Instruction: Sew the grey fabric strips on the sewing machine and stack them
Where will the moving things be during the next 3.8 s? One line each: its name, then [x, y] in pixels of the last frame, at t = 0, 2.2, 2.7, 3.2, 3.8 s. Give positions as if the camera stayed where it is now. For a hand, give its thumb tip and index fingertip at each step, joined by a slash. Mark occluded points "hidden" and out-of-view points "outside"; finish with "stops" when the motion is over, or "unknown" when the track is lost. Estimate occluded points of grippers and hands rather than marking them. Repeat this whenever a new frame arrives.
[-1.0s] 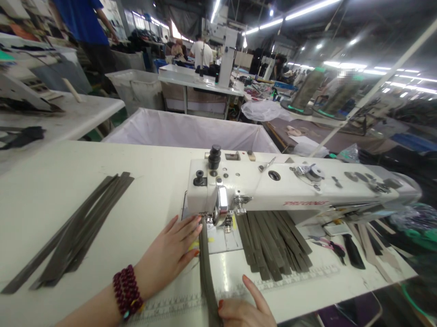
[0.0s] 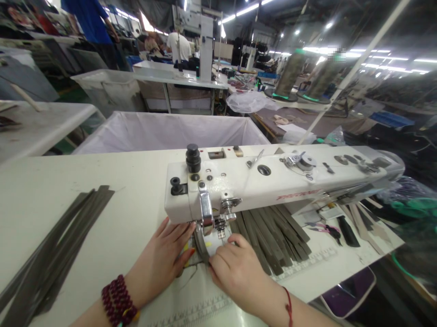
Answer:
grey fabric strip: hidden hidden [205, 288] [205, 279] [201, 248]
left hand: [191, 247]/[198, 226] [177, 263]/[183, 239] [194, 264]/[198, 235] [193, 259]/[199, 232] [194, 249]/[200, 227]

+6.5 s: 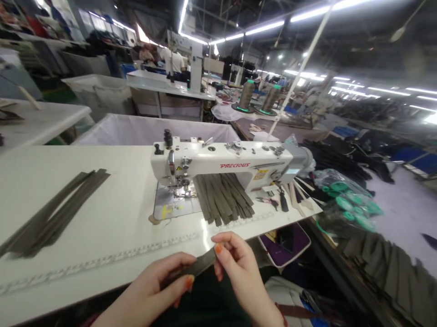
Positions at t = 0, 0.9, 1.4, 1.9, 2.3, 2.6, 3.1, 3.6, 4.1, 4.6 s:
grey fabric strip: [183, 271] hidden hidden hidden [202, 285] [200, 281] [198, 292] [199, 288] stops
beige fabric strip: hidden hidden [298, 197] [360, 244] [217, 273] [218, 269] [214, 280] [212, 282] [210, 281] [209, 280]
right hand: [217, 246]/[213, 243] [241, 240]/[238, 246] [301, 197]/[303, 197] [394, 247]/[383, 256] [224, 259]/[224, 281] [219, 263]/[221, 266] [214, 279]/[212, 271] [213, 280]/[209, 277] [212, 279]/[208, 276] [210, 277]/[207, 276]

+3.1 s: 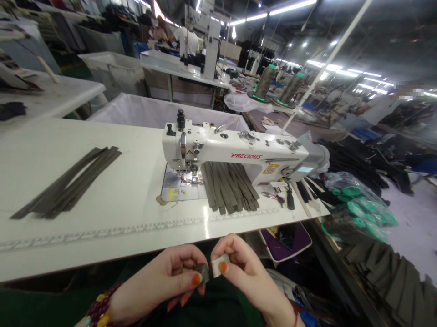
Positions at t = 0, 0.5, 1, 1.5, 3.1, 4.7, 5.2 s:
beige fabric strip: [218, 266] [217, 267] [215, 267] [213, 265] [305, 196] hidden hidden
right hand: [218, 265]/[217, 258] [218, 266]/[214, 263] [217, 265]/[213, 262] [215, 263]/[212, 261] [301, 193]/[304, 194] unknown

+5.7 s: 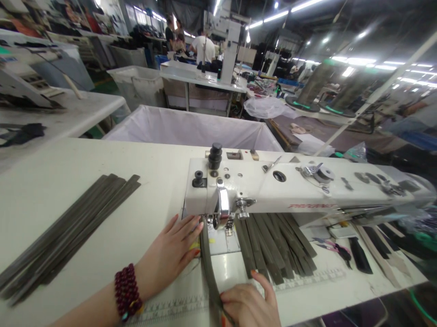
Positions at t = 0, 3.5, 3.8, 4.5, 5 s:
grey fabric strip: hidden [204, 278] [205, 275] [207, 248] [205, 233]

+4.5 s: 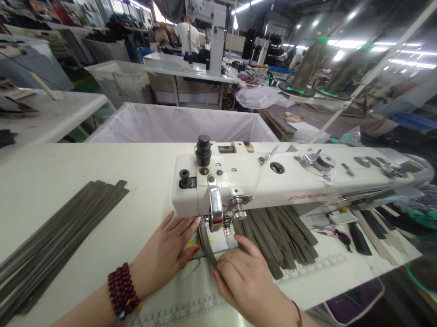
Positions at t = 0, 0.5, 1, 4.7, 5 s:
grey fabric strip: [206, 248] [204, 233] [198, 235] hidden hidden
grey fabric strip: hidden hidden hidden [208, 273] [207, 256]
right hand: [220, 267]/[220, 276] [211, 243]/[213, 251] [212, 227]/[206, 227] [230, 312]/[226, 320] [228, 289]/[222, 292]

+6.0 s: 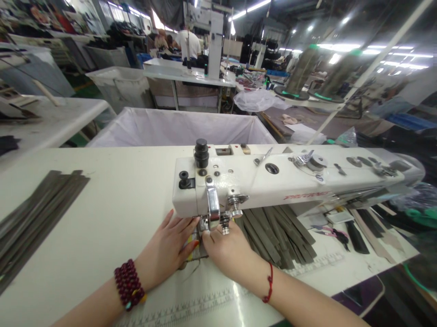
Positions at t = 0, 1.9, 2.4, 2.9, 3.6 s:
grey fabric strip: hidden [204, 289] [206, 277] [206, 274] [208, 258]
left hand: [196, 241]/[201, 221] [192, 262]/[202, 241] [195, 250]/[203, 229] [194, 249]/[203, 228] [196, 245]/[201, 223]

